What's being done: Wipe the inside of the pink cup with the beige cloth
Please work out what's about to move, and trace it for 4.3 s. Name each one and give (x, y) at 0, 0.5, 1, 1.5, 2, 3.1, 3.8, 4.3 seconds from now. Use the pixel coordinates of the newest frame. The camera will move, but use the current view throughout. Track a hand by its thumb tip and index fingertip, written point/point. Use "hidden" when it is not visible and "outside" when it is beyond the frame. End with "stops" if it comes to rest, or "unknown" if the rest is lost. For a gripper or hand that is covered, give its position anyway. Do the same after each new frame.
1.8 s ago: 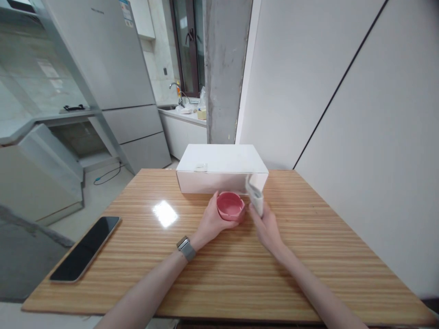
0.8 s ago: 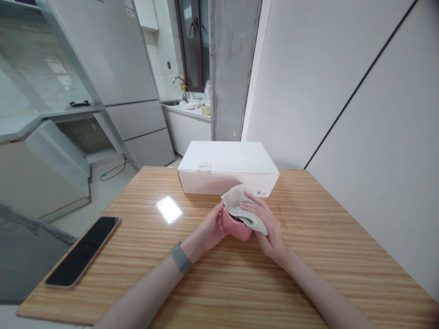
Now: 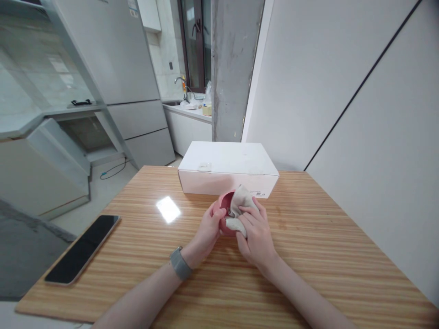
pink cup: (228, 214) (226, 243) (229, 227) (228, 237) (229, 245) (227, 241) (228, 229) (234, 244)
beige cloth: (240, 210) (241, 230) (241, 217) (243, 228) (240, 229) (239, 228) (243, 222) (240, 224)
left hand: (228, 208)/(231, 201) (224, 208)/(232, 220) (227, 213)/(232, 220) (226, 206)/(241, 213) (229, 211)/(235, 219) (224, 210)/(235, 219) (224, 211)/(235, 218) (227, 220)/(237, 227)
right hand: (238, 230)/(233, 230) (247, 251)/(248, 254) (244, 234)/(242, 240) (249, 249)/(246, 252) (247, 248)/(247, 252) (245, 251)/(246, 254) (248, 244)/(247, 247) (251, 237)/(255, 247)

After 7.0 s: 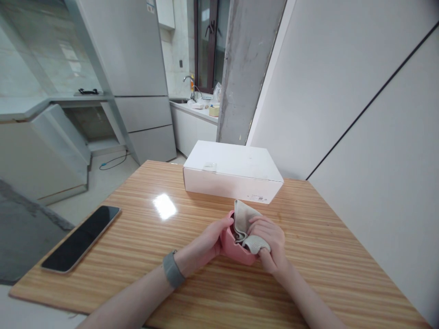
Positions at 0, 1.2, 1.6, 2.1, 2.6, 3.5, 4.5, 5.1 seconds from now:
pink cup: (236, 242) (234, 234) (230, 221) (228, 234) (228, 223) (225, 226) (225, 231) (225, 239)
beige cloth: (248, 227) (248, 225) (244, 217) (244, 228) (242, 217) (239, 218) (241, 225) (241, 236)
left hand: (236, 219)/(243, 217) (234, 221)/(236, 225) (232, 219)/(230, 219) (227, 210)/(239, 214) (228, 214)/(228, 226) (225, 209)/(231, 211) (226, 212)/(228, 217) (221, 206)/(232, 223)
right hand: (256, 245)/(250, 249) (250, 242)/(251, 250) (243, 233)/(243, 239) (247, 250)/(251, 254) (238, 231)/(241, 240) (239, 232)/(241, 241) (241, 240)/(246, 249) (246, 264)/(247, 260)

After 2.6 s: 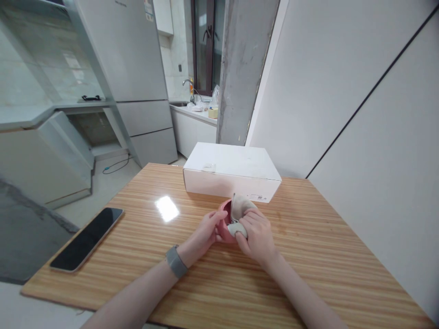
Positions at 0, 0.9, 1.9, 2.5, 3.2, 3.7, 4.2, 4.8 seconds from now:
pink cup: (227, 221) (224, 224) (224, 228) (223, 236) (224, 216) (222, 236) (224, 220) (220, 243)
beige cloth: (240, 215) (237, 216) (239, 222) (238, 233) (237, 214) (237, 234) (238, 217) (235, 237)
left hand: (227, 213)/(227, 224) (224, 208)/(230, 210) (224, 210)/(227, 216) (219, 205)/(231, 221) (225, 210)/(219, 218) (224, 214)/(228, 224) (228, 217)/(226, 214) (228, 222)/(227, 229)
right hand: (236, 228)/(239, 237) (237, 230)/(239, 238) (239, 237)/(243, 246) (243, 259)/(245, 256) (235, 230)/(235, 236) (239, 259)/(244, 259) (237, 232)/(239, 238) (237, 259)/(243, 258)

